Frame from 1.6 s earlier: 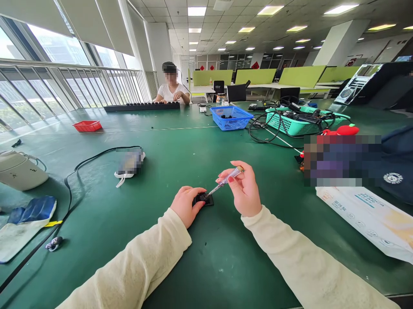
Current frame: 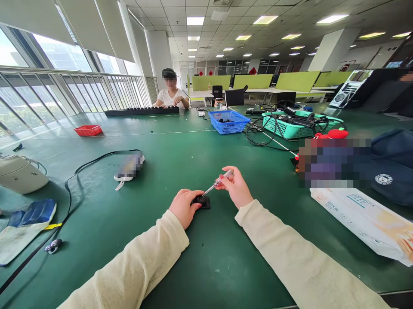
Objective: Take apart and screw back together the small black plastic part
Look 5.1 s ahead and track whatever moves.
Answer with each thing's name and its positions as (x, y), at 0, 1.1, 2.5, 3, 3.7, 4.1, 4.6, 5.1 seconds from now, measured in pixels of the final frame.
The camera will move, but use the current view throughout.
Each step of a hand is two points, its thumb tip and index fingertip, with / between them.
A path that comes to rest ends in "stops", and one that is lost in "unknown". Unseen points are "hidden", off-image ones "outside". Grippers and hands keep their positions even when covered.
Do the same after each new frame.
clear-handled screwdriver: (217, 183) (218, 183) (218, 185) (217, 183) (230, 176) (225, 179) stops
small black plastic part: (202, 202) (201, 205) (201, 204) (202, 203) (202, 204) (202, 204) (197, 205) (173, 204)
left hand: (197, 203)/(203, 194) (200, 203)/(201, 193) (196, 207)/(201, 193) (196, 207)/(201, 192) (187, 192)/(192, 182) (198, 205)/(196, 190) (200, 209)/(201, 199) (174, 207)/(176, 196)
right hand: (218, 174)/(223, 171) (220, 177)/(221, 165) (215, 183)/(218, 176) (218, 181)/(216, 167) (232, 175)/(238, 163) (227, 176)/(230, 165) stops

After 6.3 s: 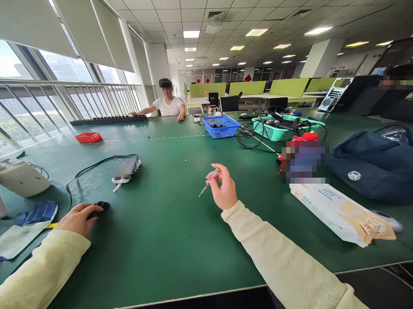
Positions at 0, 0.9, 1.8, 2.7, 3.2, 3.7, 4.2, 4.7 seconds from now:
small black plastic part: (100, 209) (102, 206) (102, 206) (106, 204) (125, 199) (199, 203) stops
left hand: (95, 210)/(101, 210) (96, 197)/(101, 197) (89, 209)/(82, 217) (105, 202)/(106, 197) (124, 206)/(127, 189) (198, 208)/(202, 201) (199, 206)/(201, 196) (197, 203)/(200, 193)
right hand: (211, 176)/(211, 166) (210, 177)/(210, 167) (210, 178)/(210, 168) (209, 178)/(209, 168) (209, 178)/(210, 167) (217, 172)/(220, 163) (214, 175)/(217, 164) (213, 175)/(215, 166)

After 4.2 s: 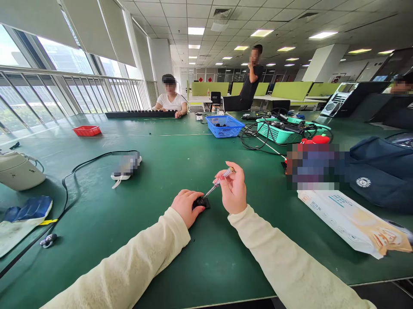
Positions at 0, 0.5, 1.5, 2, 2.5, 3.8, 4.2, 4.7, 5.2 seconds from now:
right hand: (222, 175)/(226, 164) (221, 175)/(224, 166) (218, 177)/(219, 168) (217, 178)/(218, 168) (218, 177)/(219, 168) (213, 176)/(219, 162) stops

